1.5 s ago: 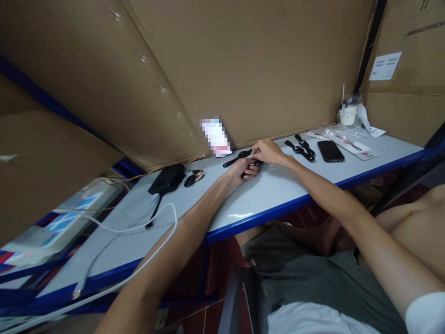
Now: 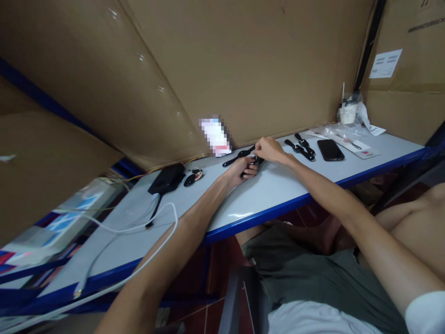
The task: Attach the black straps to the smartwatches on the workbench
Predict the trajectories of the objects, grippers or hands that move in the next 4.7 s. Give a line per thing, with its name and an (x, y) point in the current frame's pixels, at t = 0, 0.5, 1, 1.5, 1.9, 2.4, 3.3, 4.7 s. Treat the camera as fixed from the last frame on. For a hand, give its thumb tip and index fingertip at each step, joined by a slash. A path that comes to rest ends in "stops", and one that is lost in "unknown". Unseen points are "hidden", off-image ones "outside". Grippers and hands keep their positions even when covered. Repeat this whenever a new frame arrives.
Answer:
right hand: (256, 152)/(256, 154) (251, 152)/(255, 157) (254, 151)/(259, 157) (257, 142)/(262, 146) (259, 137)/(260, 144) (255, 155)/(253, 155) (251, 150)/(256, 157) (251, 151)/(259, 159)

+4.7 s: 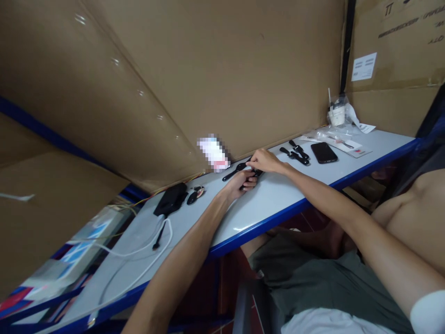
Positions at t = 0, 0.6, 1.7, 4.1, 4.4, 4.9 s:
black smartwatch with straps: (254, 173) (255, 173) (253, 164) (255, 160) (254, 164) (253, 165)
left hand: (256, 175)/(252, 172) (257, 175)/(253, 172) (257, 163)/(252, 166) unknown
right hand: (247, 163)/(255, 169) (250, 162)/(257, 167) (248, 149)/(255, 159) (251, 146)/(260, 164) (246, 157)/(257, 168) (249, 156)/(259, 169)

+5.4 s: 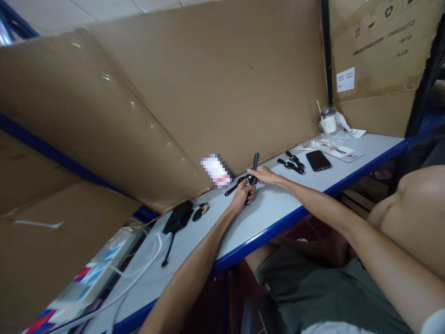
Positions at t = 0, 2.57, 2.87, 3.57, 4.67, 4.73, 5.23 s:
black smartwatch with straps: (252, 178) (250, 179) (250, 179) (277, 168) (285, 170) stops
right hand: (248, 170)/(257, 181) (248, 175)/(250, 179) (247, 175)/(251, 179) (271, 165)/(272, 168) (263, 174)/(261, 173) stops

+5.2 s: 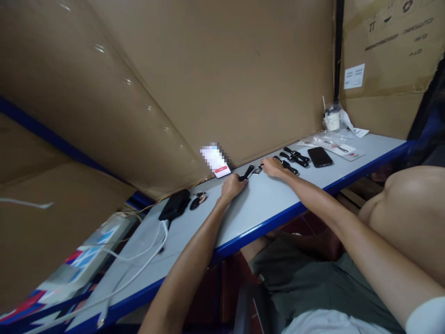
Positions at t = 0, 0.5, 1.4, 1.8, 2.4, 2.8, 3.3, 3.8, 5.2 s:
small gray square watch part: (257, 171) (257, 171) (257, 171) (257, 171) (255, 176) (254, 175) (257, 165) (251, 172) (247, 169)
small black watch cover: (261, 166) (257, 161) (262, 167) (261, 168) hidden hidden hidden (273, 174) (273, 174)
left hand: (245, 181)/(241, 182) (247, 176)/(249, 177) (245, 170)/(254, 176) (245, 170)/(254, 176) (242, 169)/(252, 174) (241, 171)/(249, 173) (241, 173)/(245, 174) (243, 170)/(245, 176) (250, 171)/(249, 175)
right hand: (263, 167)/(263, 169) (258, 159)/(256, 162) (262, 164)/(259, 164) (264, 167)/(261, 168) (255, 174)/(259, 170) (259, 178)/(260, 174) (256, 165)/(257, 167) (251, 170)/(256, 171) (253, 170)/(253, 170)

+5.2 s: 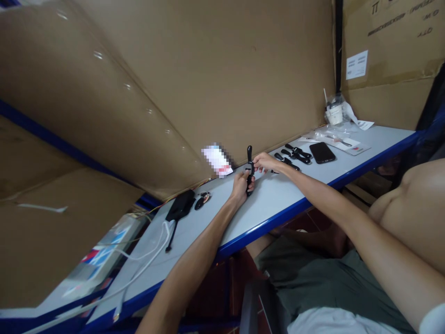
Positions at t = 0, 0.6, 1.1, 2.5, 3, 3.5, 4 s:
black smartwatch with straps: (250, 170) (250, 170) (251, 168) (261, 181) (260, 180) (261, 180) (257, 179)
small black watch cover: (274, 172) (274, 172) (274, 172) (261, 170) (262, 173) (262, 176) hidden
left hand: (252, 170)/(250, 173) (252, 169)/(250, 173) (253, 169)/(250, 174) (262, 181)/(256, 182) (262, 181)/(258, 181) (260, 179)/(259, 180) (259, 179)/(255, 179)
right hand: (255, 168)/(254, 168) (253, 168)/(254, 168) (277, 156)/(276, 159) (259, 168)/(257, 169) (260, 171)/(256, 174) (262, 171)/(257, 173) (257, 163)/(255, 165)

